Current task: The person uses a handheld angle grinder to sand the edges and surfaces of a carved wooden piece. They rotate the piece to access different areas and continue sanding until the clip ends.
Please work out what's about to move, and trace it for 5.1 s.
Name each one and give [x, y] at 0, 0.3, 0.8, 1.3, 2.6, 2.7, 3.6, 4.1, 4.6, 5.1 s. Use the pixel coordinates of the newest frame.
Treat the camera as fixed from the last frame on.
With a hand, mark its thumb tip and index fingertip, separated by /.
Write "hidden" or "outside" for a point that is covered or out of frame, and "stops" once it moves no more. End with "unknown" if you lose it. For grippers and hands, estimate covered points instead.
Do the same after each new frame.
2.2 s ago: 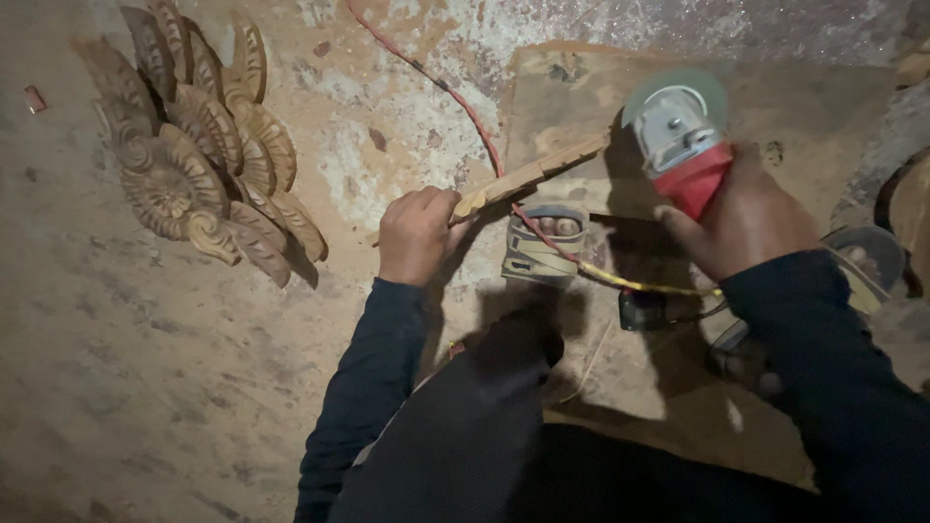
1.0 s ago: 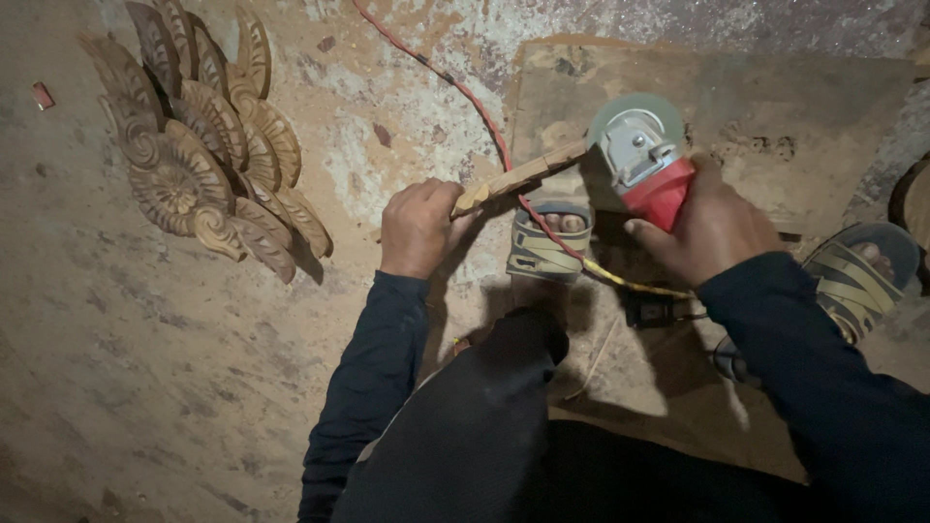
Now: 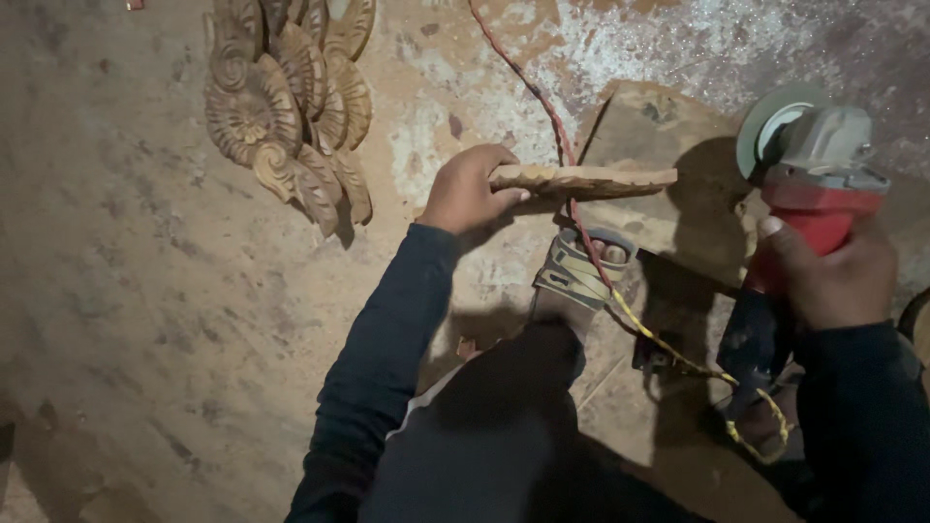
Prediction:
red angle grinder: [814, 211] [817, 204] [829, 201] [844, 189] [852, 193] [851, 192] [727, 217] [690, 217] [679, 218] [700, 214]
carved wooden ornament: [555, 180] [550, 182] [516, 172] [464, 105] [527, 154] [526, 154] [542, 180] stops
left hand: [521, 196]/[510, 166] [519, 189]/[506, 164] [494, 145]/[489, 134] [415, 98]/[430, 87] [488, 142]/[430, 140] [496, 141]/[435, 123] [534, 199]/[522, 176] [541, 207]/[531, 182] [561, 214]/[529, 185] [546, 209]/[526, 185]
right hand: [770, 229]/[804, 211] [773, 230]/[806, 213] [782, 218]/[811, 206] [806, 210]/[822, 202] [811, 219]/[837, 192] [808, 219]/[826, 195] [690, 264]/[760, 207] [664, 272]/[742, 206] [652, 269]/[735, 199] [670, 264]/[720, 222]

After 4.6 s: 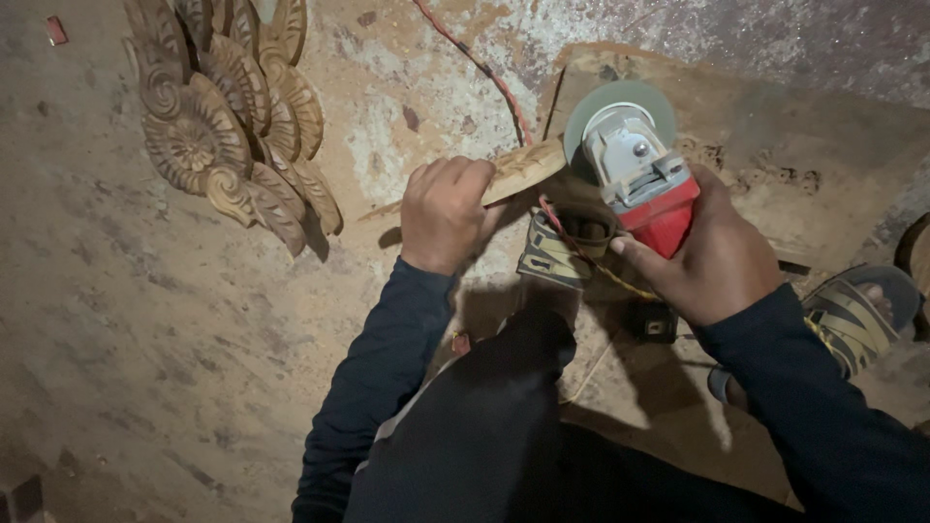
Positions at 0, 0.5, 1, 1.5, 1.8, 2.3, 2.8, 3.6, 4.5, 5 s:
red angle grinder: [647, 189] [669, 182] [689, 179] [623, 201] [643, 193] [674, 182] [630, 198] [657, 182] [658, 189] [603, 213]
left hand: [526, 199]/[488, 174] [511, 196]/[486, 174] [491, 198]/[469, 187] [485, 204]/[467, 185] [489, 203]/[468, 186] [487, 202]/[467, 187] [487, 210]/[469, 187] [487, 208]/[468, 188] [481, 201]/[456, 194] [475, 207]/[454, 196]
right hand: [625, 246]/[702, 162] [643, 237]/[692, 186] [660, 230]/[707, 187] [606, 256]/[656, 191] [628, 248]/[667, 196] [652, 239]/[718, 185] [614, 258]/[662, 192] [638, 242]/[689, 189] [636, 245]/[680, 197] [587, 268]/[639, 203]

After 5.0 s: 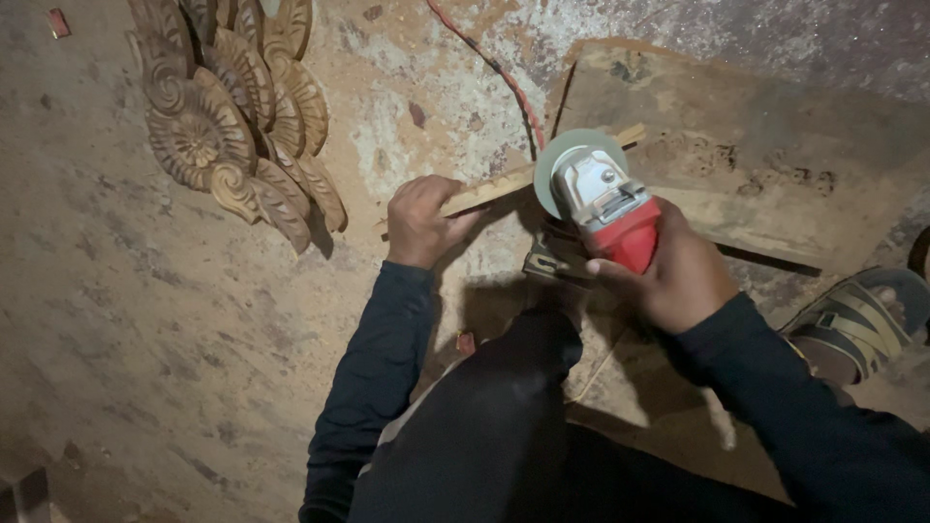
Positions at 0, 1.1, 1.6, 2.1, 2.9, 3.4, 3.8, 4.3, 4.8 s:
red angle grinder: [610, 212] [681, 183] [693, 177] [658, 178] [658, 179] [691, 173] [735, 166] [666, 176] [656, 175]
carved wooden ornament: [509, 183] [508, 185] [525, 176] [521, 175] [519, 177] [523, 176] [528, 172] [522, 172] [517, 175]
right hand: [593, 268]/[647, 202] [663, 249]/[734, 179] [662, 231]/[719, 182] [637, 233]/[692, 181] [638, 235]/[700, 177] [673, 234]/[745, 171] [707, 225]/[790, 166] [643, 234]/[698, 178] [635, 231]/[689, 179]

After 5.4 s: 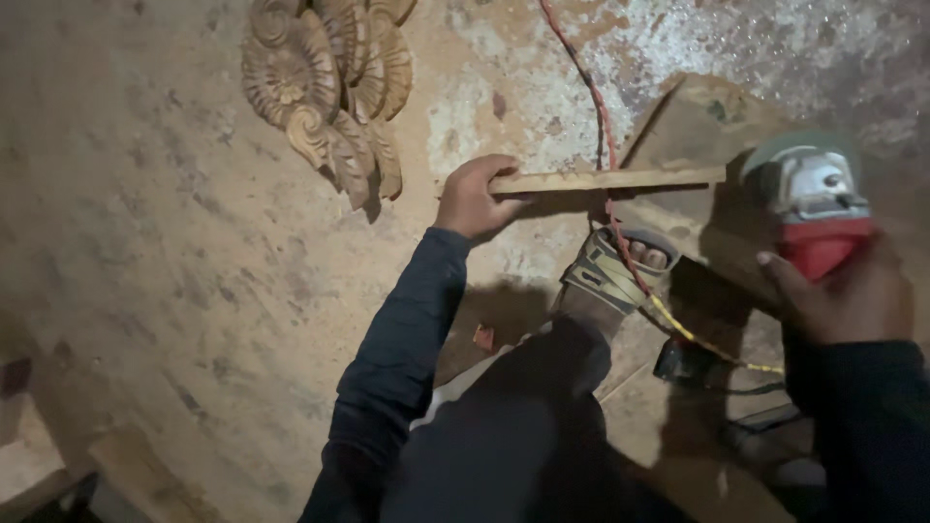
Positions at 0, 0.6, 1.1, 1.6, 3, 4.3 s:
red angle grinder: [820, 221] [879, 216] [904, 209] outside [791, 238] [768, 241]
carved wooden ornament: [589, 182] [555, 143] [584, 138] [591, 117] [627, 145] [630, 154]
left hand: [528, 196]/[514, 170] [489, 185]/[477, 162] [522, 188]/[514, 179] [528, 167]/[513, 151] [579, 163]/[584, 165] [591, 178]/[592, 169]
right hand: [767, 260]/[841, 241] [843, 231]/[846, 234] [856, 229]/[885, 213] [871, 231]/[900, 221] [741, 300]/[861, 217] [714, 303]/[837, 226]

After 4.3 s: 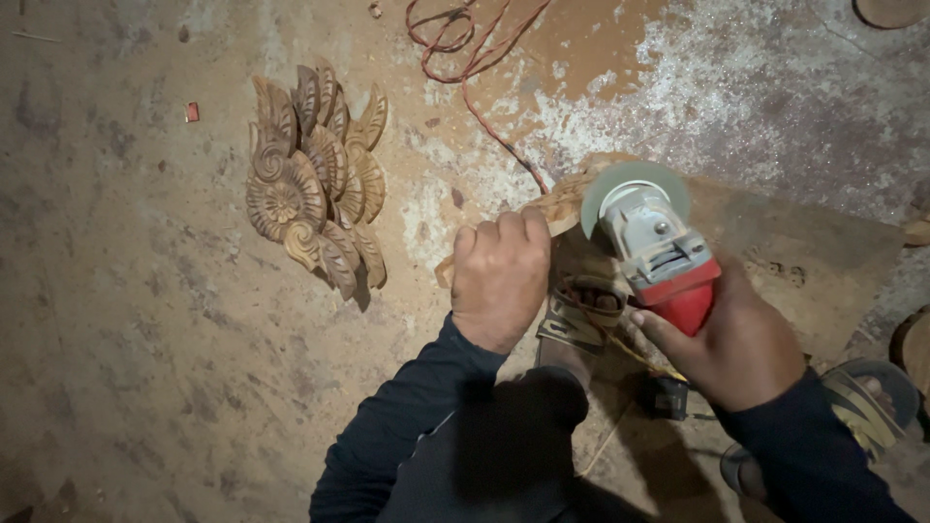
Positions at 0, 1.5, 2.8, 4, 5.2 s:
red angle grinder: [667, 267] [673, 262] [658, 263] [663, 256] [550, 290]
carved wooden ornament: [546, 214] [544, 216] [515, 222] [513, 227] [505, 224]
left hand: [523, 234]/[522, 228] [520, 240]/[522, 232] [478, 253]/[477, 244] [463, 260]/[465, 243] [462, 265]/[449, 252]
right hand: [641, 322]/[711, 250] [648, 322]/[702, 256] [636, 319]/[685, 261] [649, 300]/[667, 276] [546, 342]/[579, 264]

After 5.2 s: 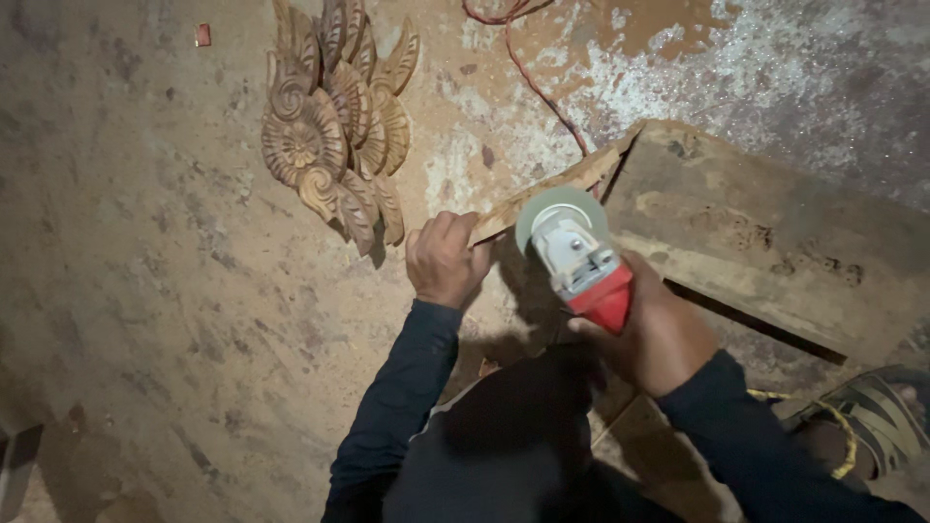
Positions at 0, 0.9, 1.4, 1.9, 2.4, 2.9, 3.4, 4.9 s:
red angle grinder: [587, 273] [695, 240] [769, 239] [617, 278] [661, 268] [751, 237] [811, 222] [909, 225]
carved wooden ornament: [541, 193] [544, 191] [583, 188] [598, 184] [589, 190] [588, 171] [626, 145] [665, 166]
left hand: [489, 234]/[476, 219] [477, 232]/[466, 218] [519, 226]/[504, 208] [517, 233]/[506, 211] [514, 231]/[506, 211] [521, 215]/[509, 198] [554, 223]/[559, 187] [648, 288]/[623, 216]
right hand: [577, 329]/[622, 247] [677, 280]/[692, 265] [728, 290]/[777, 240] [604, 333]/[658, 253] [640, 322]/[693, 256] [726, 278]/[753, 251] [773, 264]/[784, 239] [861, 257]/[874, 233]

